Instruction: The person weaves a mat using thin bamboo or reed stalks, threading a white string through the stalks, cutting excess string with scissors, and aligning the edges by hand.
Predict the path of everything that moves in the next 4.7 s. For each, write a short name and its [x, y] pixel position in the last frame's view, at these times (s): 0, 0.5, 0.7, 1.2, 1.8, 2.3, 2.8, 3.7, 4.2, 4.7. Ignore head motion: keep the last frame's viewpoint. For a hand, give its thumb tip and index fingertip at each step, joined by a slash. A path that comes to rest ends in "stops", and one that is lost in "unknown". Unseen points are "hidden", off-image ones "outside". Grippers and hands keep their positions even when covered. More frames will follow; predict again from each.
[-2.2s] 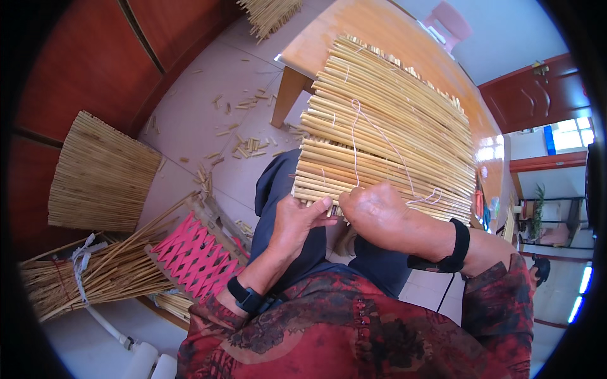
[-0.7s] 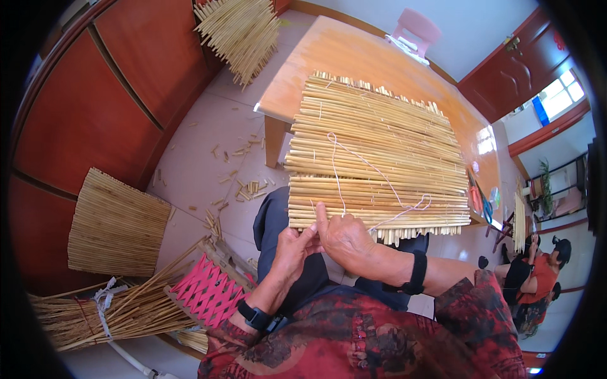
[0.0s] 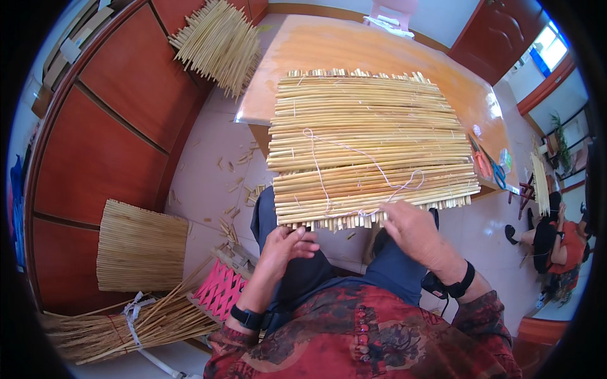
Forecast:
woven reed stalk mat: [368, 147] [378, 142] [377, 143] [390, 144] [386, 21] [349, 108] [356, 148] [360, 145] [360, 148] [355, 141]
orange-handled pliers: [480, 158] [480, 158] [480, 158] [480, 158] [480, 158] [480, 158] [469, 159] [477, 161] [387, 230] [348, 243]
left hand: [298, 229]/[306, 232] [299, 230]/[306, 208] [300, 220]/[309, 201] [307, 208]/[316, 189] [252, 160]/[248, 140] [272, 194]/[274, 192] [294, 224]/[298, 217] [315, 235]/[320, 223] [310, 260]/[313, 260] [352, 251]/[360, 252]
right hand: [382, 230]/[381, 217] [368, 242]/[362, 234] [371, 238]/[363, 236] [381, 237]/[373, 218] [413, 224]/[413, 199] [465, 196]/[464, 187] [472, 177]/[474, 174] [477, 166]/[472, 164] [391, 232]/[388, 230] [360, 243]/[361, 235]

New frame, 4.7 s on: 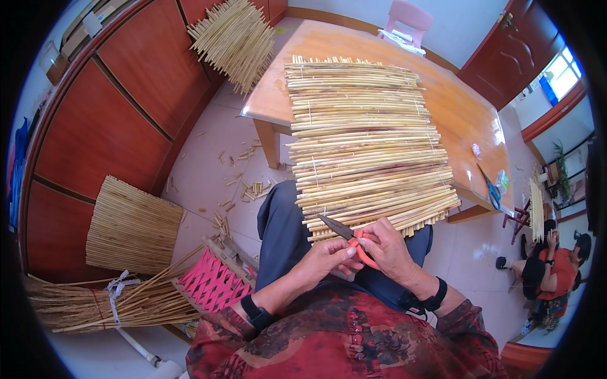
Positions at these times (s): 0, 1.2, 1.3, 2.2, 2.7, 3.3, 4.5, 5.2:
woven reed stalk mat: [368, 147] [368, 147] [368, 147] [368, 147] [367, 146] [366, 145] [393, 141] [374, 142]
orange-handled pliers: [352, 238] [342, 221] [342, 221] [341, 214] [341, 216] [363, 193] [470, 169] [470, 172]
left hand: [354, 248]/[360, 250] [351, 232]/[362, 238] [352, 232]/[363, 238] [303, 235]/[310, 233] [305, 212]/[318, 212] [303, 209]/[311, 206] [337, 226]/[342, 229] [353, 238]/[356, 226]
right hand: [362, 241]/[363, 233] [360, 239]/[358, 215] [361, 240]/[358, 216] [354, 225]/[353, 209] [356, 227]/[354, 210] [374, 207]/[372, 187] [463, 175]/[467, 173] [359, 229]/[351, 224]

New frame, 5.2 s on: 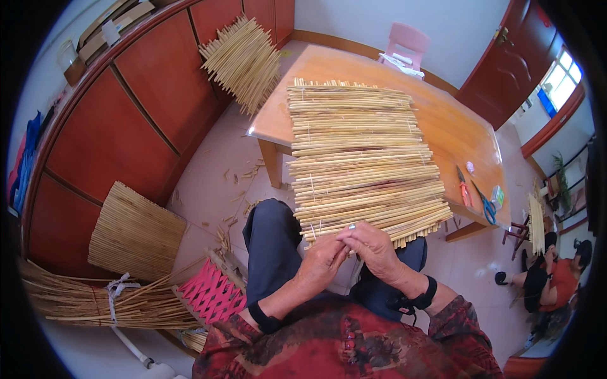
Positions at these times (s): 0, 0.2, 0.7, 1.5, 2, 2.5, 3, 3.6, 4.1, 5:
white string with needle: hidden [331, 224] [416, 166] [373, 206] [368, 209] [350, 174] [400, 117] [398, 207] [409, 220] [408, 226]
left hand: [345, 251]/[348, 240] [306, 234]/[297, 218] [312, 224]/[320, 224] [313, 225]/[324, 224] [314, 226]/[323, 225] [315, 227]/[322, 228] [318, 223]/[326, 225] [316, 221]/[324, 223] [312, 220]/[323, 222] [321, 255]/[326, 244]
right hand: [350, 241]/[343, 237] [366, 208]/[352, 210] [513, 67]/[501, 53] [331, 222]/[334, 219] [326, 228]/[332, 227] [416, 115]/[410, 126] [466, 74]/[450, 80] [516, 135]/[501, 149] [503, 138]/[491, 149] [379, 253]/[378, 250]

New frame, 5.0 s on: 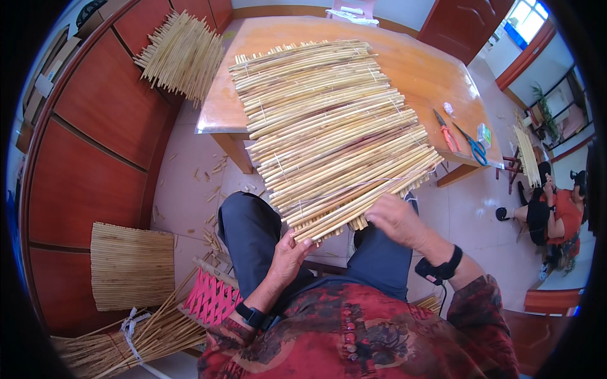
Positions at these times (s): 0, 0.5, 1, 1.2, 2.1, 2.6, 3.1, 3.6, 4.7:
woven reed stalk mat: [332, 135] [333, 133] [319, 141] [327, 136] [331, 130] [339, 133] [337, 134] [339, 140] [332, 132]
white string with needle: [394, 185] [387, 185] [374, 189] [367, 186] [369, 186] [376, 185] [381, 188] [372, 197] [350, 188]
left hand: [307, 237]/[309, 222] [290, 230]/[297, 217] [298, 234]/[300, 218] [298, 232]/[301, 218] [281, 215]/[295, 212] [276, 214]/[287, 209] [267, 210]/[279, 205] [256, 208]/[270, 204] [268, 204]/[283, 204]
right hand: [367, 221]/[366, 217] [337, 235]/[337, 231] [328, 236]/[327, 232] [330, 233]/[331, 230] [327, 228]/[327, 224] [375, 249]/[371, 244] [370, 251]/[369, 246] [414, 187]/[406, 189] [322, 220]/[319, 216]

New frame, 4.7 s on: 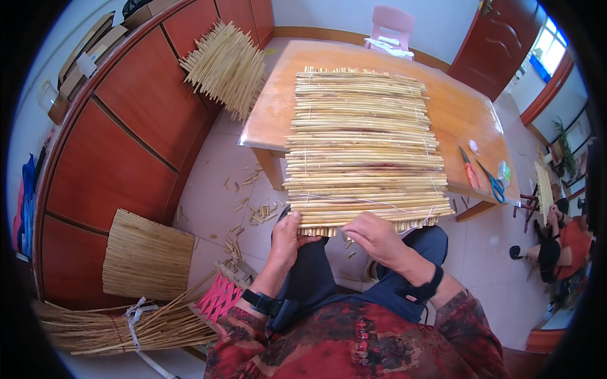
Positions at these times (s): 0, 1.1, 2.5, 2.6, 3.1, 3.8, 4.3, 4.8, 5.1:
woven reed stalk mat: [363, 150] [362, 150] [360, 150] [356, 147] [348, 145] stops
white string with needle: [375, 202] [378, 204] [311, 200] [310, 203] [311, 208] [311, 207] [310, 206] hidden hidden
left hand: [295, 209]/[310, 213] [297, 216]/[311, 216] [297, 217]/[312, 221] [297, 217]/[313, 223] [300, 220]/[312, 230] [300, 221]/[313, 227] [300, 221]/[311, 230] [301, 222]/[310, 232] [300, 218]/[311, 225]
right hand: [345, 229]/[342, 225] [317, 213]/[315, 209] [322, 204]/[318, 200] [320, 205]/[315, 200] [318, 203]/[316, 201] [318, 201]/[316, 201] [316, 199]/[314, 201] [310, 207]/[311, 203] [310, 201]/[310, 194]

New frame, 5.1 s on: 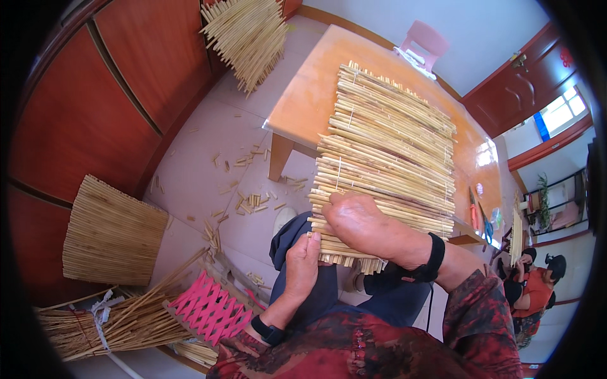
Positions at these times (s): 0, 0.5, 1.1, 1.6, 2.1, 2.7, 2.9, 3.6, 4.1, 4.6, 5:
white string with needle: hidden hidden [360, 225] [347, 230] [346, 236] [350, 235] [348, 229] [350, 230] [350, 228] stops
left hand: [316, 234]/[324, 242] [316, 233]/[323, 242] [308, 225]/[315, 236] [309, 215]/[315, 227] [312, 220]/[317, 227] [309, 215]/[313, 228] [308, 215]/[312, 230] [309, 212]/[310, 229] [301, 230]/[307, 221] [304, 209]/[310, 217] [303, 211]/[312, 220]
right hand: [337, 222]/[338, 214] [342, 222]/[341, 218] [348, 204]/[352, 200] [347, 223]/[351, 220] [344, 224]/[349, 223] [348, 223]/[348, 221] [350, 217]/[350, 216] [347, 219]/[356, 217] [362, 221]/[359, 219] [348, 220]/[346, 217] [344, 215]/[349, 212]

